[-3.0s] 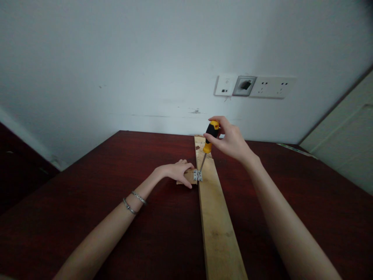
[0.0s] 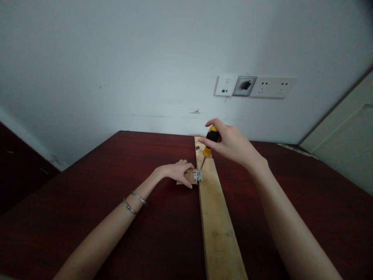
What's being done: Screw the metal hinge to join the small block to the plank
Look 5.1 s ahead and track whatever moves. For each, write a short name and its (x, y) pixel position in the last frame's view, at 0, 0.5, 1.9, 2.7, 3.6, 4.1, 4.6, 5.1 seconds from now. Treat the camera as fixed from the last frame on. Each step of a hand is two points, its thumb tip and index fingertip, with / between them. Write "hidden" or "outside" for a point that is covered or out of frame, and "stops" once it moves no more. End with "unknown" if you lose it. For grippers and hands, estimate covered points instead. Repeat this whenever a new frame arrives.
right hand: (206, 140)/(207, 128) (203, 138)/(211, 135) (207, 140)/(205, 127) (201, 141)/(204, 130) (208, 141)/(203, 128) (204, 142)/(205, 127) (203, 141)/(207, 131) (208, 138)/(205, 126)

